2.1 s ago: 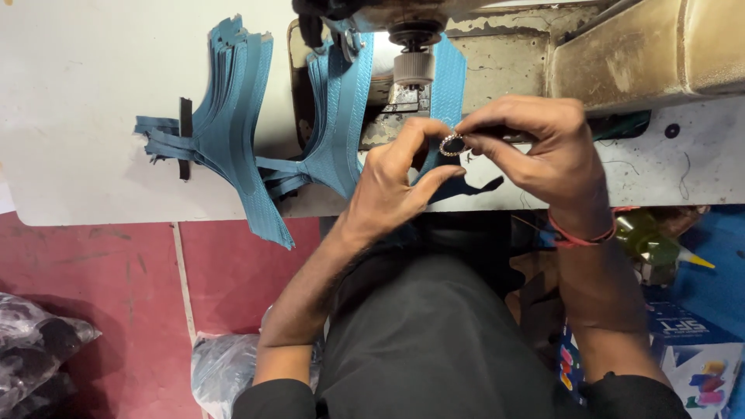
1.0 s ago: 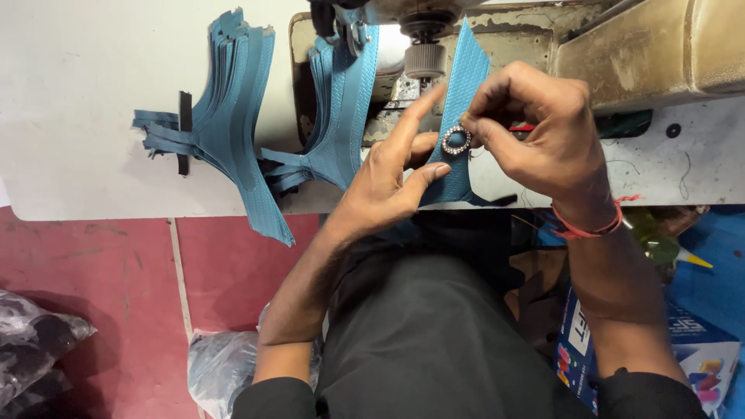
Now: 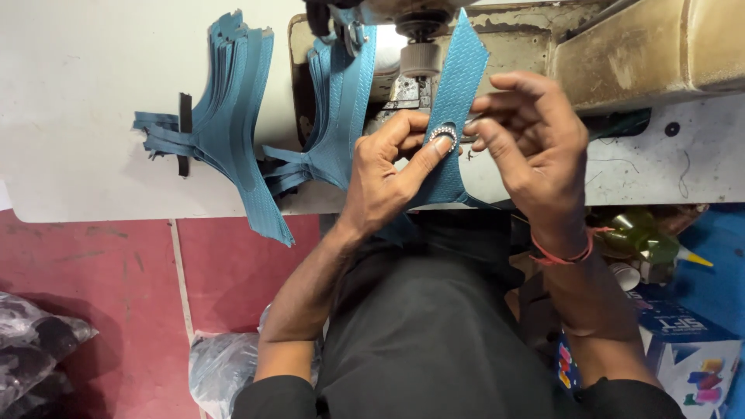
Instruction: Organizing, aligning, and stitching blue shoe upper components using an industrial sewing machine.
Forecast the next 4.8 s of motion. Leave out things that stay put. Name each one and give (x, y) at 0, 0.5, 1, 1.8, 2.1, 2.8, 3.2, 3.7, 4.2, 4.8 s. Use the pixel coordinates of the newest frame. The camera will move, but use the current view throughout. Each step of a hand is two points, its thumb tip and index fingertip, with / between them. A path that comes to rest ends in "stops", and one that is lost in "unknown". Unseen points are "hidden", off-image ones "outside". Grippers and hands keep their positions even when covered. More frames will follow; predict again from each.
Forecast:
rhinestone ring buckle: (442, 137) (450, 146) (465, 121) (456, 137) (455, 139) (458, 125) (463, 131) (535, 107) (558, 132) (558, 132)
blue Y-shaped shoe upper: (445, 184) (446, 188) (458, 177) (452, 191) (453, 191) (462, 173) (461, 179) (470, 178) (481, 152) (514, 19)
left hand: (443, 144)/(445, 129) (448, 149)/(453, 130) (445, 174)/(453, 120) (454, 153)/(457, 137) (454, 153)/(457, 142) (446, 156)/(450, 119) (448, 156)/(455, 123) (456, 167)/(464, 132) (464, 145)/(460, 109) (420, 161)/(413, 124)
right hand: (496, 119)/(506, 87) (461, 132)/(492, 56) (481, 99)/(514, 30) (469, 118)/(504, 50) (466, 124)/(499, 56) (468, 137)/(480, 121) (475, 140)/(492, 110) (539, 110)/(558, 88) (553, 126)/(543, 118) (550, 3)/outside

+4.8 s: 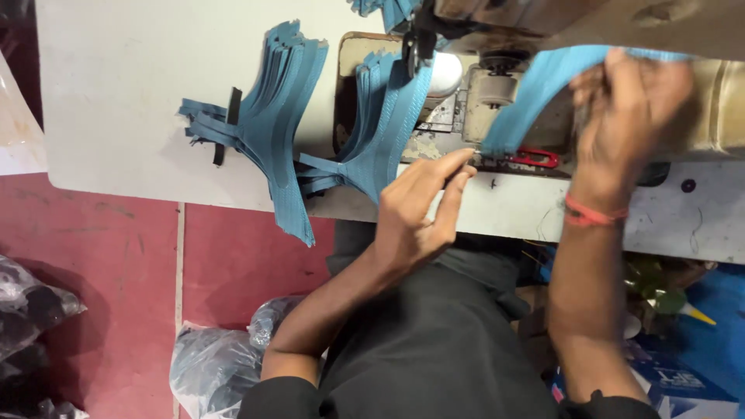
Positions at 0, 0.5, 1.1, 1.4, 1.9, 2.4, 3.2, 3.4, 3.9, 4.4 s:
blue Y-shaped shoe upper: (372, 169) (389, 145) (391, 173) (391, 173) (404, 164) (413, 144) (398, 104) (399, 94) (390, 56) (390, 54)
left hand: (468, 183)/(469, 148) (377, 113)/(364, 86) (395, 108)/(386, 114) (394, 102)/(386, 106) (391, 109)/(386, 77) (391, 121)/(376, 83) (389, 123)/(354, 45) (385, 116)/(371, 31) (386, 89)/(400, 25) (386, 79)/(405, 20)
right hand: (603, 56)/(604, 43) (480, 72)/(503, 57) (385, 231)/(385, 185) (390, 228)/(389, 185) (412, 218)/(406, 187) (428, 205)/(419, 180) (411, 185)/(402, 171) (401, 175)/(391, 166) (383, 155)/(378, 153) (384, 152)/(378, 151)

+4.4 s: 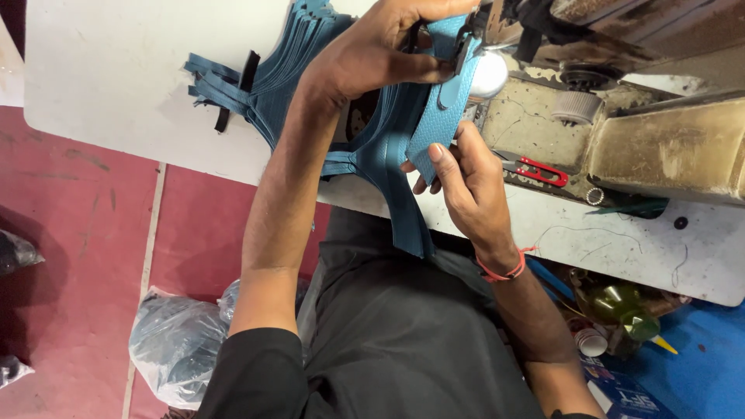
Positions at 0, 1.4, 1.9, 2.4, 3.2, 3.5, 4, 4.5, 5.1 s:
blue Y-shaped shoe upper: (448, 41) (456, 63) (462, 57) (482, 71) (479, 77) (484, 71) (475, 63) (474, 50) (489, 7)
left hand: (453, 67)/(485, 8) (452, 98)/(436, 68) (464, 93)/(450, 57) (428, 35)/outside (459, 105)/(448, 88) (466, 100)/(454, 80) (466, 97)/(457, 67) (462, 101)/(455, 63) (430, 73)/(435, 51)
right hand: (436, 145)/(427, 142) outside unknown

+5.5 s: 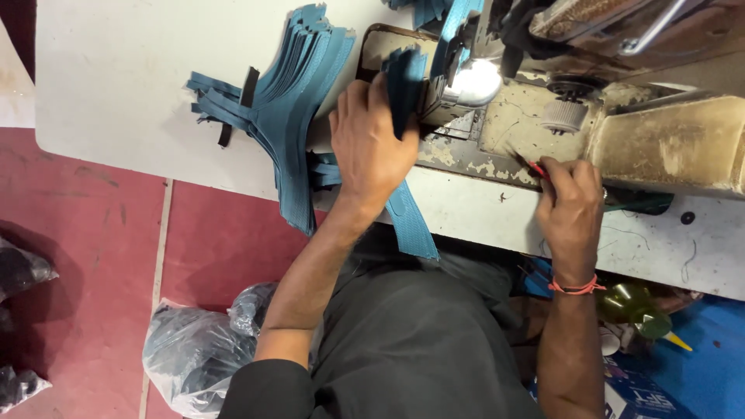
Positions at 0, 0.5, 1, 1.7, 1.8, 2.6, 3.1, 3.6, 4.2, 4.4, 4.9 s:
blue Y-shaped shoe upper: (399, 196) (414, 200) (399, 195) (406, 186) (406, 186) (411, 182) (402, 171) (402, 171) (410, 179) (410, 182) (435, 158)
red thread snips: (536, 168) (513, 180) (512, 202) (516, 192) (530, 175) (545, 96) hidden hidden (444, 242) (447, 260) (484, 266)
left hand: (406, 120)/(379, 73) (435, 145)/(431, 121) (432, 96)/(422, 113) (433, 84)/(427, 97) (431, 82)/(428, 91) (443, 84)/(438, 62) outside/(467, 17) outside (443, 113)/(439, 82) (446, 112)/(439, 85) (446, 120)/(427, 92)
right hand: (543, 184)/(543, 157) (512, 190)/(516, 164) (481, 199)/(488, 184) (503, 193)/(504, 182) (512, 181)/(518, 170) (556, 108)/(548, 94) (534, 68)/(520, 40) (532, 84)/(522, 68) (434, 225)/(429, 191) (435, 238)/(433, 201) (457, 239)/(459, 207)

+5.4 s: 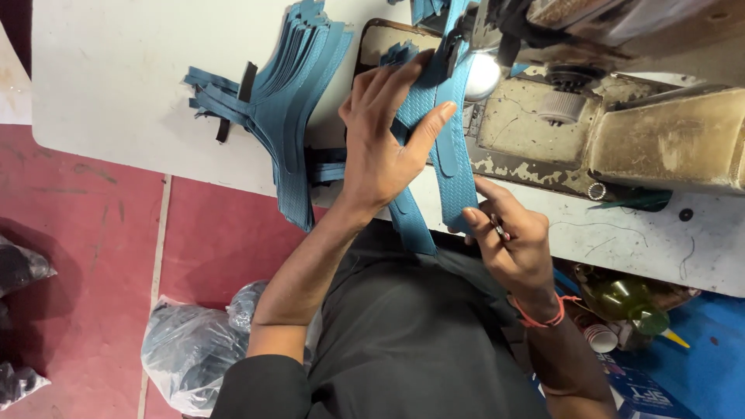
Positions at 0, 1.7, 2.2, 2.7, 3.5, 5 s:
blue Y-shaped shoe upper: (442, 102) (443, 19) (457, 19) (436, 49) (441, 48) (449, 52)
red thread snips: (501, 229) hidden hidden hidden (566, 109) (512, 168)
left hand: (449, 114)/(424, 64) (457, 98)/(434, 33) (468, 103)/(456, 51) (458, 123)/(439, 68) (465, 104)/(500, 1) (488, 74)/(464, 53)
right hand: (466, 210)/(467, 178) (735, 185)/(709, 177) unknown

